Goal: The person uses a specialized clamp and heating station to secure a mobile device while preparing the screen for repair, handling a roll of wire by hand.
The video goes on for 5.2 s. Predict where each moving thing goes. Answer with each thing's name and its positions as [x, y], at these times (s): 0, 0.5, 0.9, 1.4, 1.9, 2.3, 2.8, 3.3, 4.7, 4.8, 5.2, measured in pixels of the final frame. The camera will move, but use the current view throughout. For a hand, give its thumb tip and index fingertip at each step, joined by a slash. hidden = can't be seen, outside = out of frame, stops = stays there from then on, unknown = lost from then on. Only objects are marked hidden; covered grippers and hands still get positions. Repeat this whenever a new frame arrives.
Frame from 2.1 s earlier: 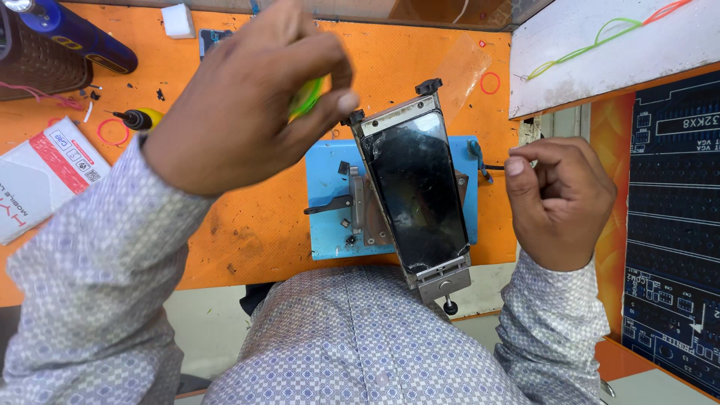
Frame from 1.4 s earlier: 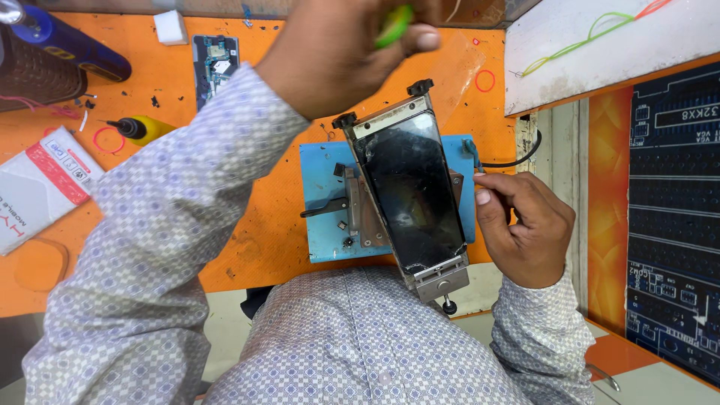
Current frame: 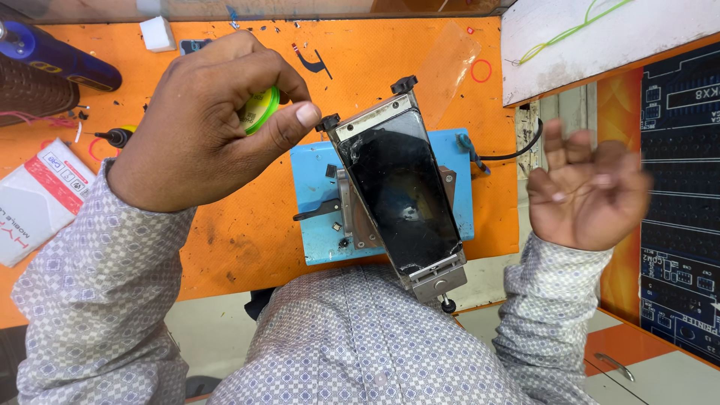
green wire spool with yellow label: [259, 109] [264, 81] [268, 63] [311, 121] [297, 82] [241, 79] [166, 59] [148, 56] [282, 96] stops
left hand: [310, 116]/[289, 106] [309, 77]/[288, 77] [307, 60]/[287, 63] [345, 134]/[338, 114] [325, 83]/[311, 76] [260, 73]/[253, 73] [191, 61]/[182, 59] [184, 65]/[177, 62] [302, 109]/[288, 54] [302, 109]/[286, 46] [291, 102]/[292, 57]
right hand: [580, 150]/[564, 167] [477, 148]/[491, 153] [456, 142]/[480, 161] [507, 137]/[535, 179] [482, 223]/[483, 211] [468, 201]/[466, 182] [457, 181]/[453, 155] [460, 163]/[448, 138] [516, 214]/[515, 199] [517, 216]/[517, 200] [527, 241]/[522, 222]

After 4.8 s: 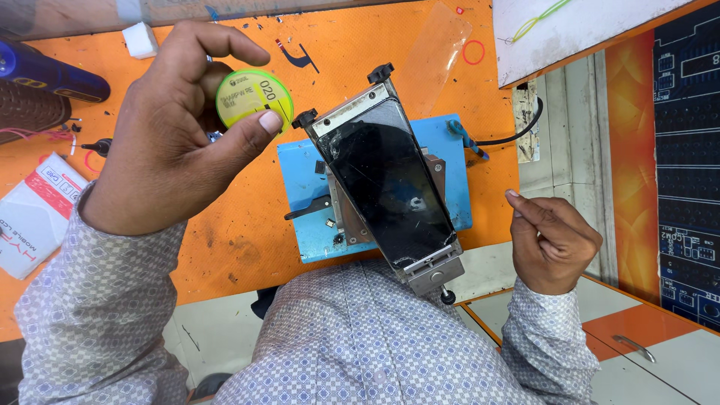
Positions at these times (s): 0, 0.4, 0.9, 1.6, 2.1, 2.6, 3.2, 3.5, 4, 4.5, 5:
green wire spool with yellow label: [254, 105] [260, 105] [261, 107] [259, 113] [262, 117] [262, 120] [261, 121] [265, 122] [265, 124] stops
left hand: [276, 114]/[252, 51] [265, 108]/[262, 61] [259, 97]/[258, 65] [255, 103]/[261, 70] [260, 109]/[266, 77] [263, 111]/[269, 82] [265, 112]/[273, 84] [268, 115]/[278, 87] [270, 117]/[279, 89] stops
right hand: [518, 207]/[516, 191] [529, 232]/[523, 213] [538, 255]/[530, 238] [535, 258]/[523, 242] [536, 257]/[525, 242] [539, 260]/[529, 247] [542, 271]/[527, 258] [541, 270]/[527, 256] [544, 282]/[527, 269] [550, 287]/[531, 275] [556, 286]/[537, 272]

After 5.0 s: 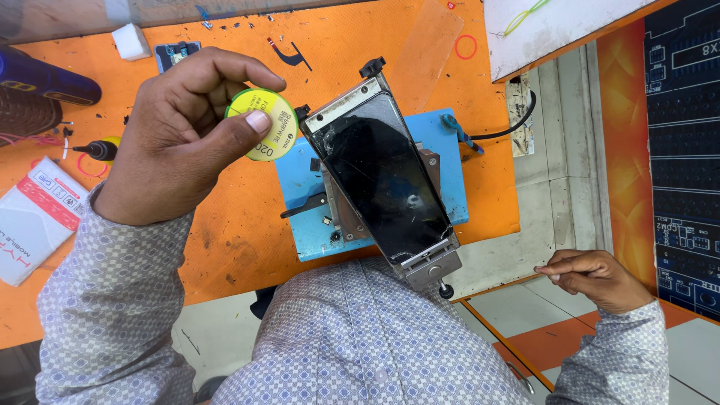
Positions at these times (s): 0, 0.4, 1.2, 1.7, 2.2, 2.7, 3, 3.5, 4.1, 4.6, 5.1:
green wire spool with yellow label: [261, 125] [261, 125] [267, 122] [266, 120] [270, 120] [271, 123] [273, 123] [276, 123] stops
left hand: [265, 118]/[272, 88] [263, 117]/[273, 87] [267, 115]/[276, 84] [267, 115]/[276, 82] [270, 116]/[278, 82] [270, 116]/[278, 86] [273, 117]/[281, 86] [278, 119]/[285, 87] stops
right hand: [553, 279]/[534, 266] [550, 290]/[532, 281] [557, 296]/[543, 285] [568, 290]/[555, 276] [578, 292]/[570, 282] [582, 300]/[575, 286] [580, 306]/[573, 293] [578, 312]/[570, 299] [578, 316]/[570, 303] [587, 324]/[579, 310] [579, 322]/[570, 309]

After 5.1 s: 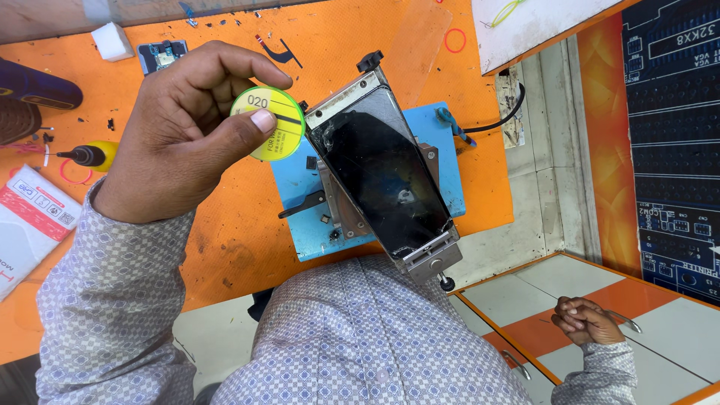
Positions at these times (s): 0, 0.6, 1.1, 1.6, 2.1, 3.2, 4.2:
right hand: [567, 307]/[558, 295] [568, 312]/[559, 302] [568, 315]/[559, 306] [586, 326]/[576, 318] [572, 323]/[563, 317] [576, 331]/[566, 326] [582, 340]/[570, 335]

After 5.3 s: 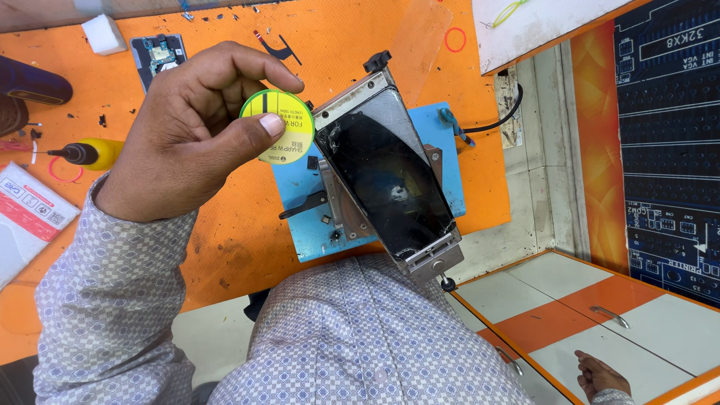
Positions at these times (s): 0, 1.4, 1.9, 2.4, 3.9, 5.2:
green wire spool with yellow label: [277, 127] [259, 137] [254, 141] [249, 159] stops
left hand: [279, 122]/[289, 87] [256, 132]/[268, 97] [254, 137]/[265, 103] [249, 156]/[257, 122] [246, 154]/[259, 128] [250, 155]/[266, 133]
right hand: [575, 333]/[564, 332] [455, 195]/[451, 156] [501, 206]/[492, 212] [558, 88]/[544, 100] [460, 60]/[485, 74] [509, 106]/[541, 126]

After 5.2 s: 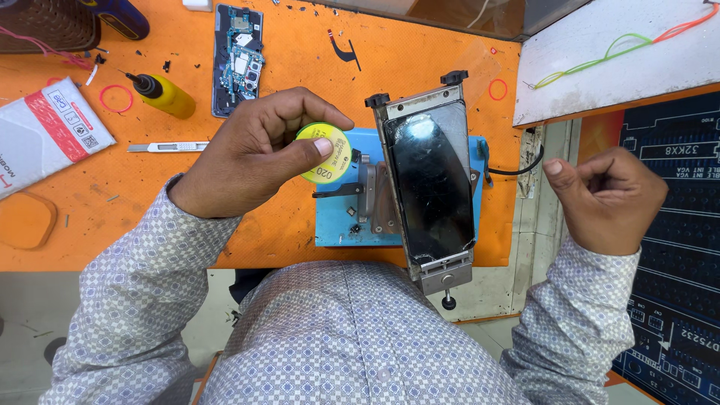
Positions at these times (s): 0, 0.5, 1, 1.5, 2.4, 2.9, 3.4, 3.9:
right hand: [551, 166]/[573, 191] [549, 199]/[568, 229] [578, 202]/[592, 229] [594, 215]/[605, 237] [610, 234]/[618, 252] [619, 239]/[624, 255] [630, 237]/[637, 255] [607, 261]/[613, 281]

